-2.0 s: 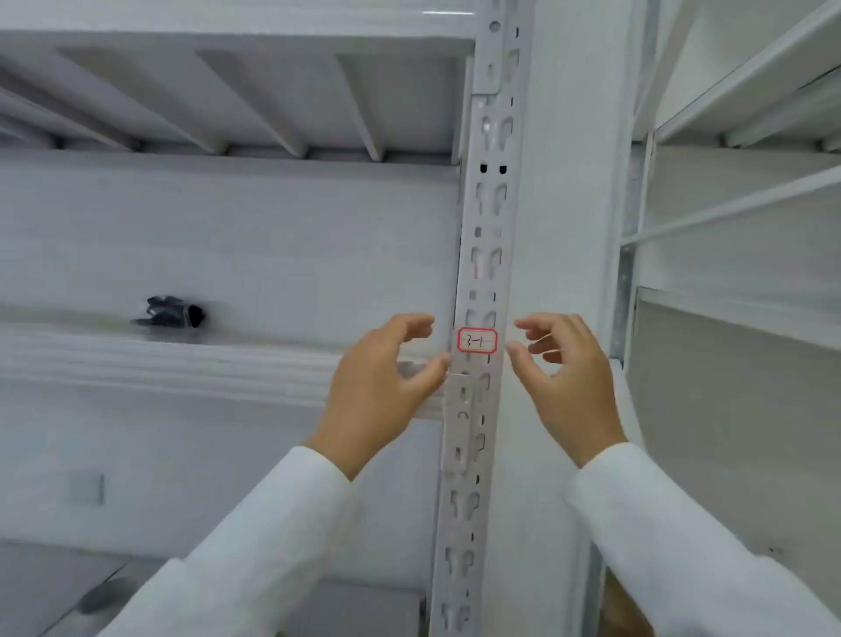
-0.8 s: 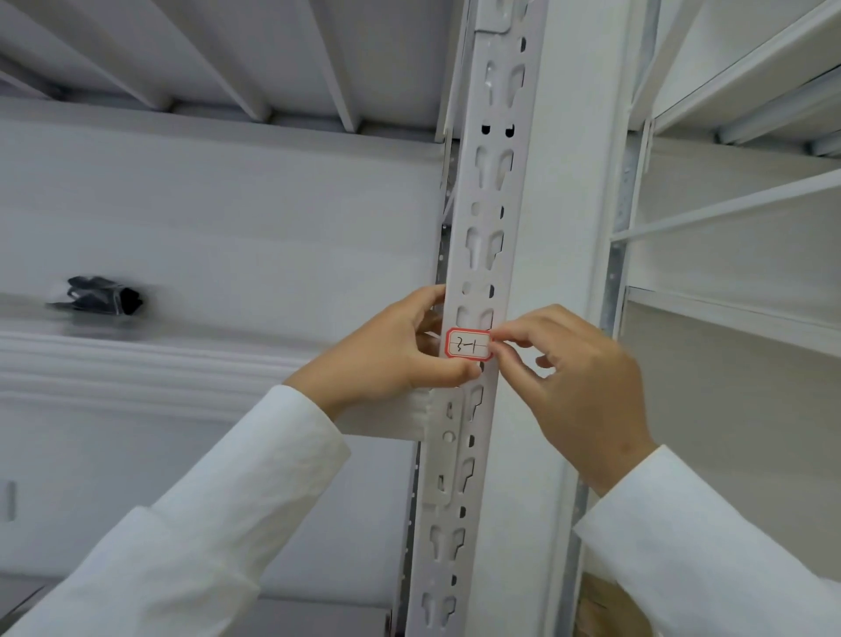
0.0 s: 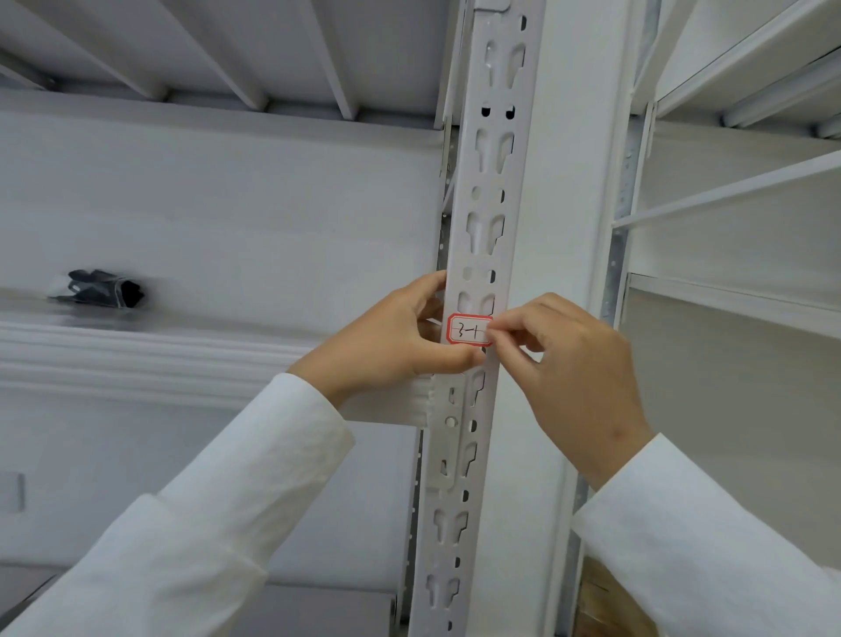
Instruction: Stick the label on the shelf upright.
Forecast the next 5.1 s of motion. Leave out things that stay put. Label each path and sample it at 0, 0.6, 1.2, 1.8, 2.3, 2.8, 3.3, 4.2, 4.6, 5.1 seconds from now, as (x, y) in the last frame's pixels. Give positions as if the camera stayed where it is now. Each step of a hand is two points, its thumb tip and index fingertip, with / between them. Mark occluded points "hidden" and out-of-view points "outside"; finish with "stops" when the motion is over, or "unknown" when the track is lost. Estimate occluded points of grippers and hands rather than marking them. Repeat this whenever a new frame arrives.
left hand: (481, 355)/(486, 287) (476, 351)/(484, 285) (444, 372)/(488, 291) (445, 369)/(491, 307) (445, 372)/(487, 312) (444, 375)/(490, 303) (445, 374)/(488, 307) (449, 375)/(487, 310) (451, 372)/(490, 299) (445, 370)/(477, 312)
right hand: (497, 326)/(494, 332) (489, 298)/(508, 274) (456, 332)/(462, 294) (461, 321)/(464, 285) (463, 322)/(467, 292) (456, 328)/(465, 290) (459, 326)/(463, 295) (460, 328)/(464, 291) (458, 321)/(465, 282) (460, 324)/(463, 291)

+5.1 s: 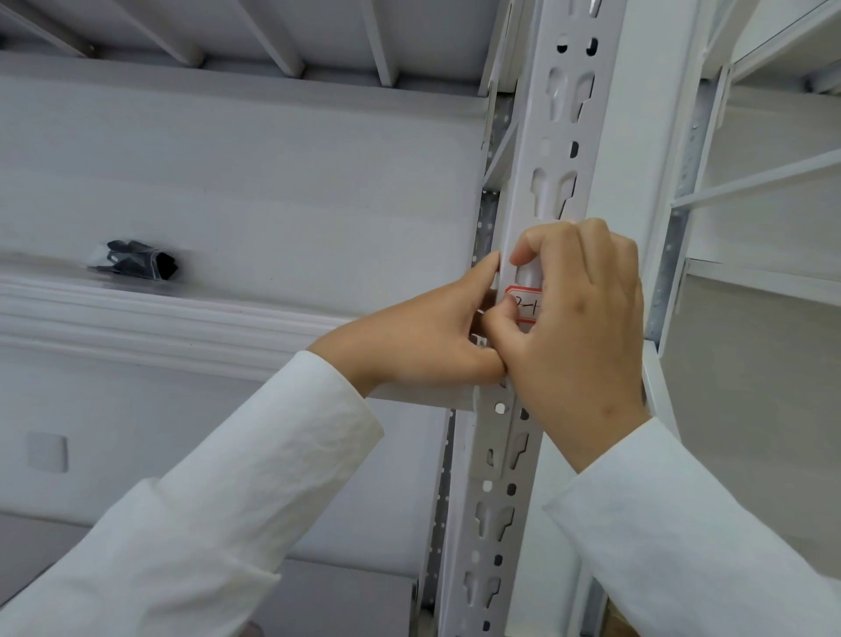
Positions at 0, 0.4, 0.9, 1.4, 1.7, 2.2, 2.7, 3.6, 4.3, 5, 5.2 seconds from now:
left hand: (497, 349)/(534, 287) (511, 348)/(548, 274) (521, 278)/(514, 302) (533, 279)/(510, 283) (527, 282)/(507, 291) (516, 283)/(511, 300) (528, 290)/(525, 286) (524, 291)/(521, 290) (515, 291)/(526, 318) (515, 298)/(526, 308) (515, 302)/(528, 319)
right hand: (517, 298)/(523, 260) (520, 299)/(523, 257) (543, 251)/(513, 264) (549, 254)/(520, 271) (548, 257)/(529, 280) (531, 283)/(514, 268) (518, 273)/(513, 273) (528, 282)/(514, 269) (534, 295)/(511, 286) stops

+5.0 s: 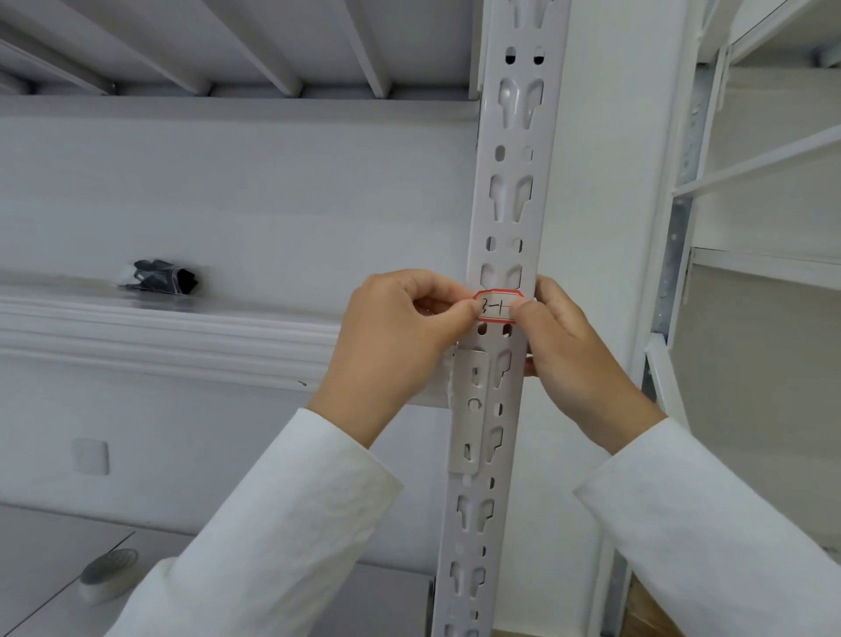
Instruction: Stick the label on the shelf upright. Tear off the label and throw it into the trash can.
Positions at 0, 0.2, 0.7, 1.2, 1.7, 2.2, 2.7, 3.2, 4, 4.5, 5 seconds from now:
red-bordered paper label: (495, 306) (497, 305) (496, 307) (441, 308) (379, 408) (232, 555) (152, 635) (171, 636) hidden hidden hidden
left hand: (481, 298)/(486, 308) (481, 302)/(489, 318) (486, 305)/(485, 323) (433, 305)/(429, 329) (370, 406)/(361, 419) (187, 560)/(191, 571) (159, 620)/outside (166, 629)/outside (227, 548)/(233, 570) (434, 286)/(440, 274) (474, 267)/(510, 261)
right hand: (509, 295)/(484, 283) (504, 296)/(482, 286) (508, 295)/(482, 283) (508, 295)/(484, 288) (502, 331)/(544, 290) (130, 597)/(156, 602) (203, 623)/outside (226, 617)/(224, 635) (233, 514)/(224, 536) (530, 302)/(532, 304) (523, 273)/(532, 262)

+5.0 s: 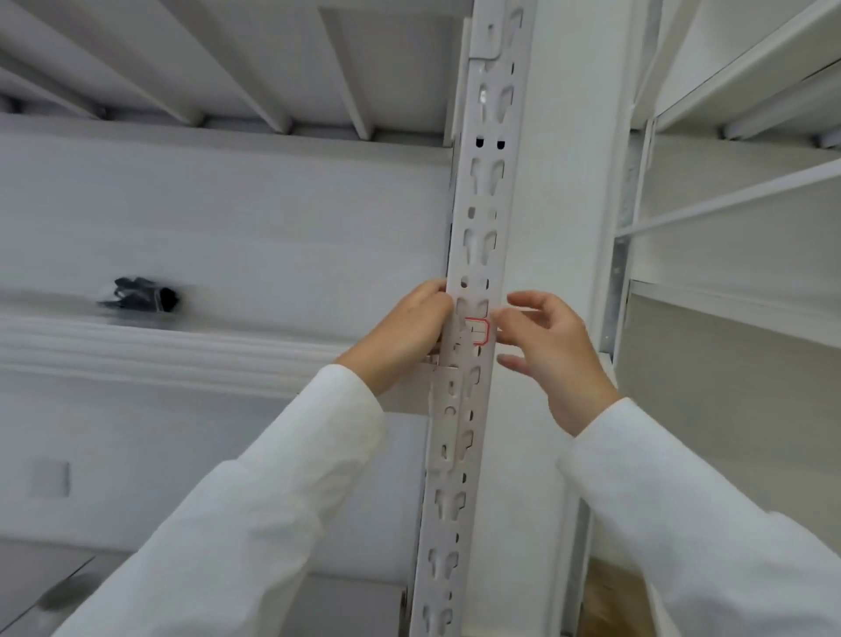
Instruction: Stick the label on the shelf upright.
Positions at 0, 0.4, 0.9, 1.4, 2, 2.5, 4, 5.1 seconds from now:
right hand: (489, 306)/(496, 298) (468, 311)/(488, 297) (464, 311)/(491, 301) (466, 301)/(484, 302) (466, 304)/(487, 301) (458, 300)/(493, 301) (471, 318)/(486, 303) (469, 330)/(481, 310)

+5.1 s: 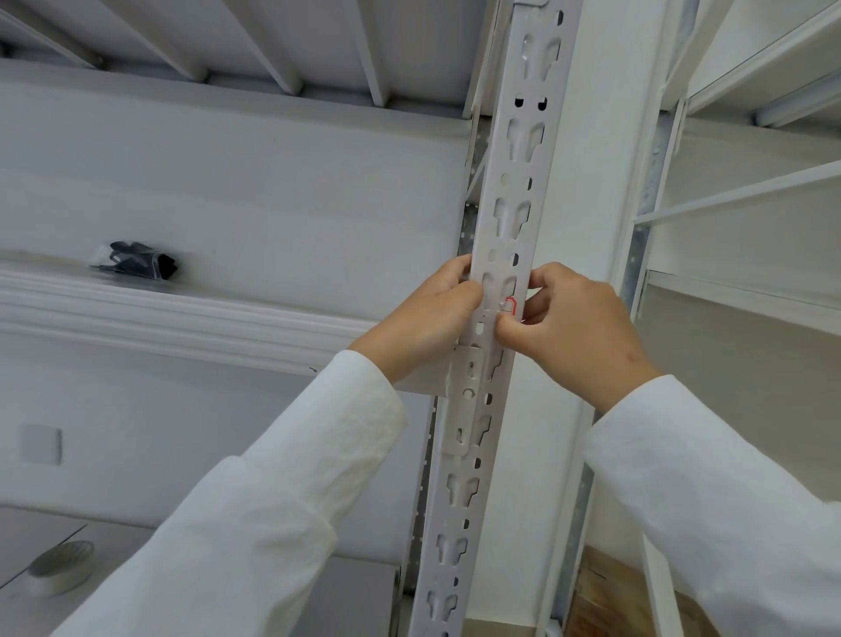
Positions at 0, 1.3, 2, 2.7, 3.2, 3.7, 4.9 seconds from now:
left hand: (472, 289)/(498, 261) (473, 288)/(495, 260) (476, 289)/(498, 259) (476, 289)/(498, 259) (479, 289)/(501, 258) (486, 283)/(498, 260) (490, 281)/(501, 257)
right hand: (494, 308)/(506, 288) (496, 311)/(504, 299) (503, 302)/(515, 307) (522, 316)/(526, 263) (513, 310)/(515, 310) (518, 295)/(519, 302) (518, 288)/(520, 303)

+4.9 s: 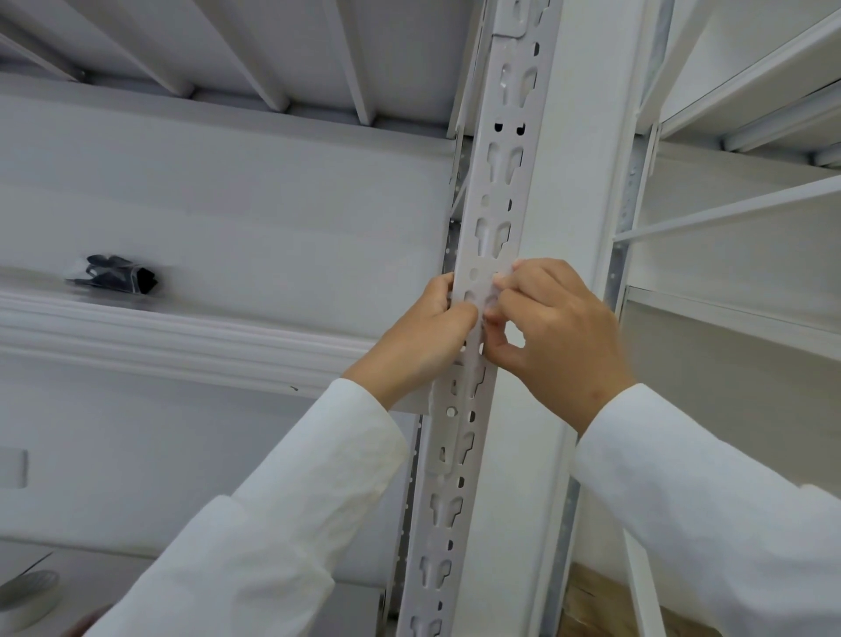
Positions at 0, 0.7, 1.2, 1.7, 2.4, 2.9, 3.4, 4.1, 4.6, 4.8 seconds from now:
torn red-edged label scrap: (490, 315) (565, 298) (488, 320) (489, 318) (491, 315) (486, 317) (518, 291) (484, 319) (518, 297) (532, 288)
right hand: (499, 306)/(502, 321) (572, 297)/(562, 301) (497, 310)/(501, 320) (507, 313)/(512, 312) (501, 309)/(497, 304) (500, 301)/(507, 321) (531, 286)/(524, 295) (491, 305)/(494, 320) (499, 305)/(507, 321) (541, 286)/(537, 295)

